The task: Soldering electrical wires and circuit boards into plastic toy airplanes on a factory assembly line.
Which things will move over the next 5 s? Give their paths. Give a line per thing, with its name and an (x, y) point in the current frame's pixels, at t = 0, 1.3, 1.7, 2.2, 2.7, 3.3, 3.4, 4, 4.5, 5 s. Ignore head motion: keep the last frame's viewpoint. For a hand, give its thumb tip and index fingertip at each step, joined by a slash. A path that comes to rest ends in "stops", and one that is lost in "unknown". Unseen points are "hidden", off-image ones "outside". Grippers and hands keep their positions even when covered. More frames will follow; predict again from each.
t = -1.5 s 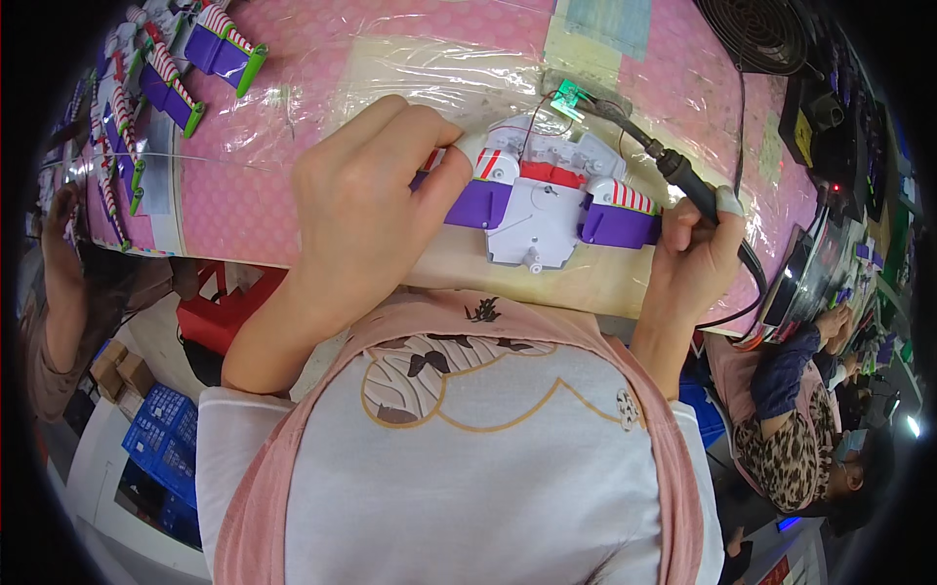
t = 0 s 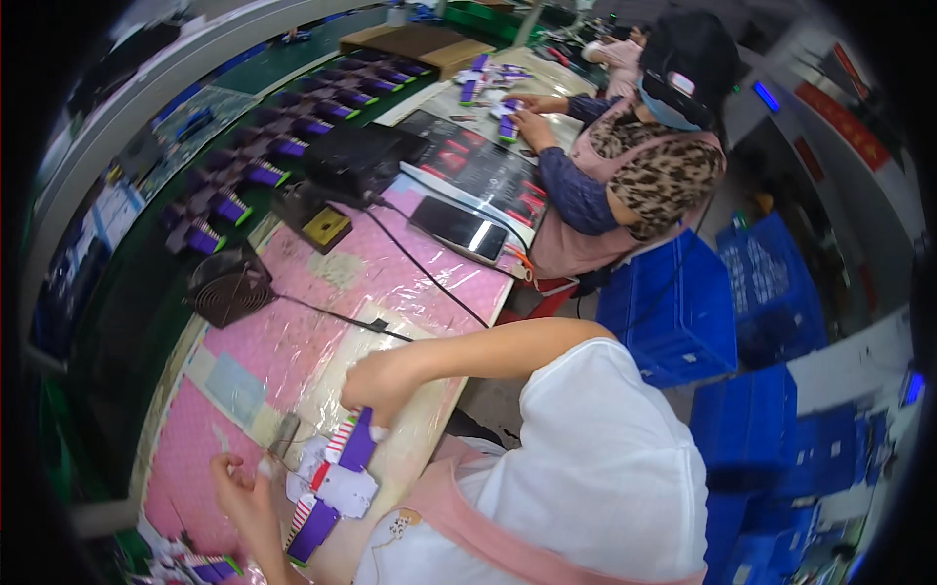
purple and white toy wing assembly: (337, 484) (166, 258) stops
thin silver solder wire: (263, 465) (219, 481) hidden hidden hidden hidden hidden hidden hidden hidden
left hand: (249, 467)/(236, 450) (216, 486)/(213, 469) (205, 489)/(199, 468) (208, 484)/(204, 468) (241, 480)/(242, 474) (254, 489)/(252, 482) (259, 492)/(257, 484) (249, 498)/(247, 491) (249, 484)/(248, 477) (244, 487)/(247, 481)
right hand: (381, 430)/(370, 408) (158, 324)/(158, 310) (347, 490)/(354, 481) (843, 368)/(858, 341) unknown

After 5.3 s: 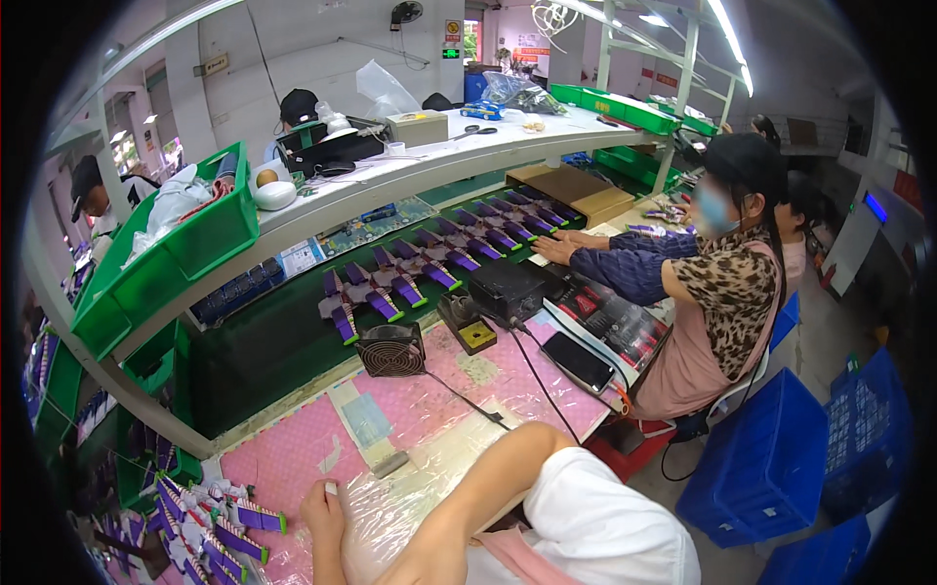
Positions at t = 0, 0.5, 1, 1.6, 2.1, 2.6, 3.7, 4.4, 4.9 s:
purple and white toy wing assembly: (227, 505) (227, 505) (227, 505) (234, 498) (413, 523) stops
thin silver solder wire: hidden hidden hidden hidden hidden hidden (341, 506) (354, 503) (370, 526)
left hand: (327, 488)/(332, 485) (384, 530)/(366, 493) outside/(367, 568) (321, 578)/(316, 564) (326, 544)/(320, 530) (370, 512)/(365, 508) (370, 521)/(364, 513) (376, 525)/(370, 517) (382, 525)/(373, 518)
right hand: outside (383, 532)/(374, 525) (305, 505)/(315, 511) (271, 517)/(276, 519) (423, 470)/(423, 460) (414, 542)/(409, 536) (391, 511)/(388, 506) stops

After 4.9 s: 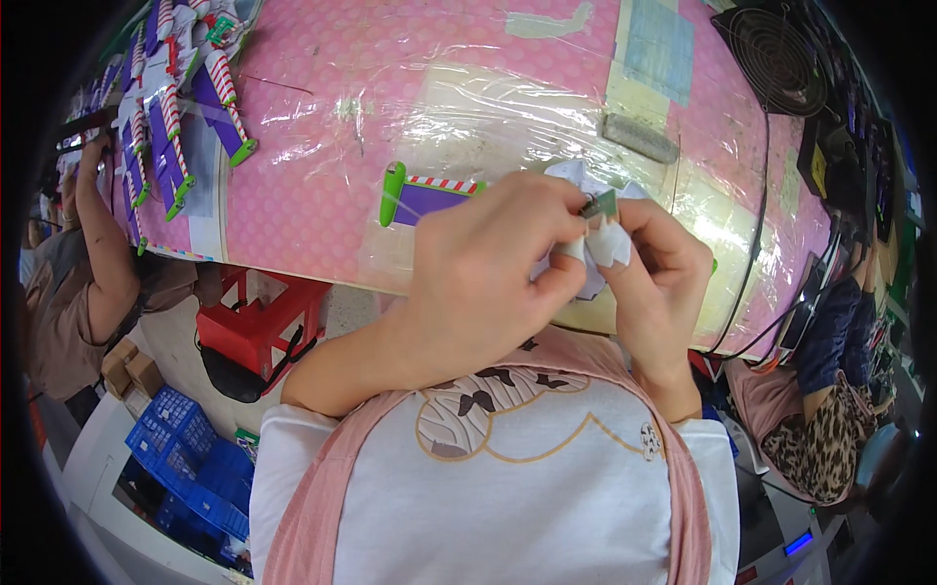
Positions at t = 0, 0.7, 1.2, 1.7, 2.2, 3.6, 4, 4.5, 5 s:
black soldering iron: (840, 173) (840, 173) (840, 173) (840, 173) (840, 173) (840, 173) (818, 148) (764, 235) (703, 206)
thin silver solder wire: (542, 219) (606, 263) (502, 131) (537, 124) (542, 124) (636, 182) (575, 142) (518, 140) (554, 140)
left hand: (560, 236)/(573, 223) (568, 211)/(611, 185) (582, 181)/(587, 167) (585, 199)/(581, 180) (578, 200)/(575, 182) (601, 164)/(611, 150) (607, 149)/(604, 121) (502, 141)/(500, 127) (524, 151)/(527, 140)
right hand: (595, 223)/(588, 211) (637, 200)/(612, 216) (703, 226)/(700, 208) (637, 211)/(628, 205) (631, 212)/(634, 200) (629, 129)/(650, 142) (818, 152)/(803, 144) (809, 254)/(792, 222) (746, 208)/(730, 217)

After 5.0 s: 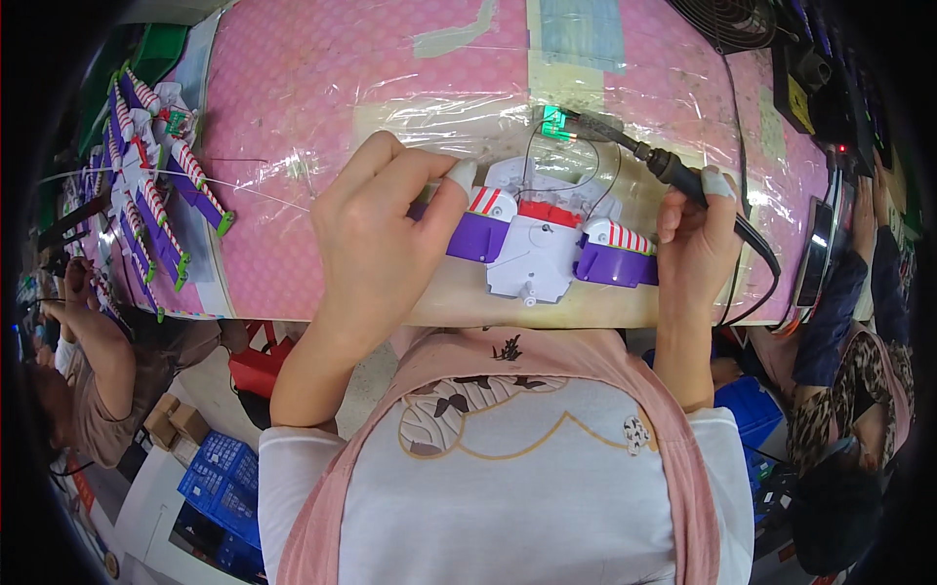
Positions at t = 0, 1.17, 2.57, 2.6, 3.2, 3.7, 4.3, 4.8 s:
purple and white toy wing assembly: (138, 167) (138, 167) (138, 167) (138, 167) (138, 167) (140, 161) (532, 242) (548, 270)
black soldering iron: (679, 175) (673, 184) (831, 117) stops
thin silver solder wire: (471, 158) (478, 163) (253, 234) (241, 257) (173, 276) hidden hidden (400, 230)
left hand: (445, 177)/(445, 166) (445, 184)/(447, 169) (270, 245)/(277, 199) (250, 267)/(251, 227) (161, 257)/(160, 231) (191, 204)/(151, 192) (280, 344)/(309, 305) (401, 251)/(394, 244)
right hand: (715, 169)/(701, 183) (713, 173)/(697, 186) outside outside outside (353, 104)/(341, 117) (589, 298)/(558, 191) (516, 210)/(507, 187)

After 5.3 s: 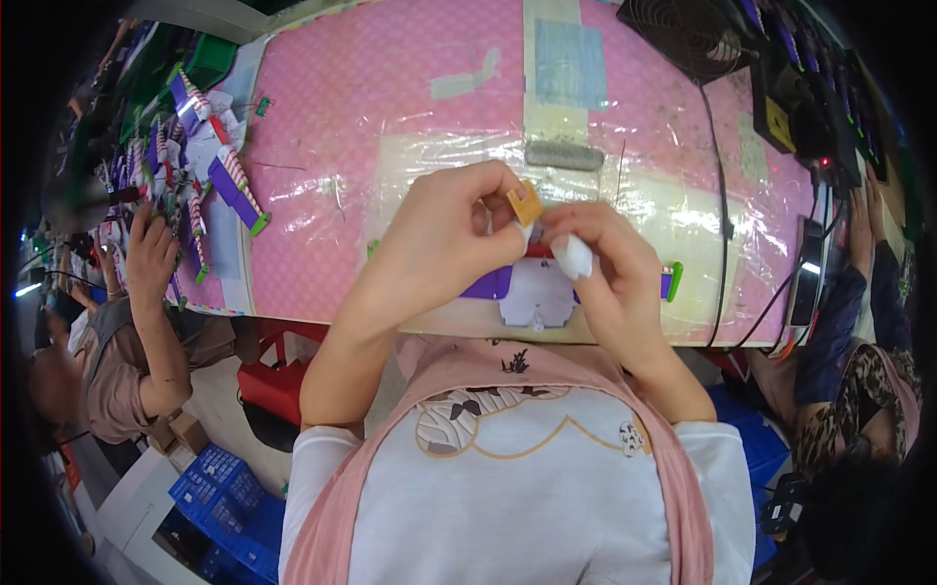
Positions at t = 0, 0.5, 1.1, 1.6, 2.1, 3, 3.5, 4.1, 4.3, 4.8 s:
thin silver solder wire: (423, 213) (436, 182) (426, 194) (429, 193) (511, 297) (433, 174) (458, 173) (477, 170) stops
left hand: (520, 239)/(521, 221) (463, 228)/(457, 211) (472, 241)/(469, 220) (479, 245)/(472, 228) (492, 256)/(504, 234) (499, 219)/(501, 198) (505, 227)/(503, 204) stops
right hand: (556, 253)/(550, 241) (532, 229)/(529, 215) (503, 244)/(502, 236) (511, 239)/(512, 229) (529, 241)/(524, 235) (613, 217)/(610, 203) (549, 228)/(540, 223) stops

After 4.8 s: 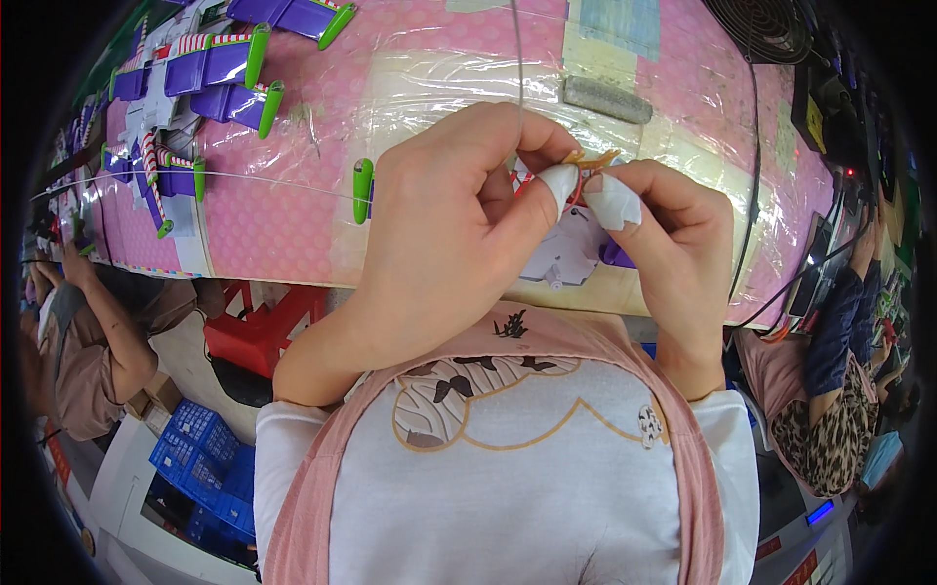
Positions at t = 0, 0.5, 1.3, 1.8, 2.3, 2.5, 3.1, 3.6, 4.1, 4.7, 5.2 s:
black soldering iron: (840, 120) (840, 120) (840, 120) (854, 139) (706, 166) (698, 160) (701, 169) (704, 169) (702, 167) (889, 227) (884, 161)
thin silver solder wire: (521, 99) (535, 111) (605, 151) (515, 93) (516, 122) (515, 119) (518, 128) (517, 123) (520, 120) (467, 82) (570, 78)
left hand: (549, 174)/(555, 142) (558, 190)/(564, 164) (568, 136)/(556, 120) (485, 106)/(488, 94) (488, 141)/(488, 130) (492, 138)/(490, 127) (494, 141)/(486, 131) (490, 143)/(485, 136) (496, 136)/(484, 126) (477, 107)/(456, 91) (588, 111)/(586, 74)
right hand: (598, 186)/(584, 180) (612, 178)/(595, 169) (594, 73)/(612, 73) (874, 155)/(855, 133) (741, 170)/(717, 166) (732, 160)/(708, 159) (734, 166)/(708, 160) (733, 164)/(709, 161) (735, 165)/(715, 168) (893, 232)/(881, 223) (668, 240)/(671, 209)

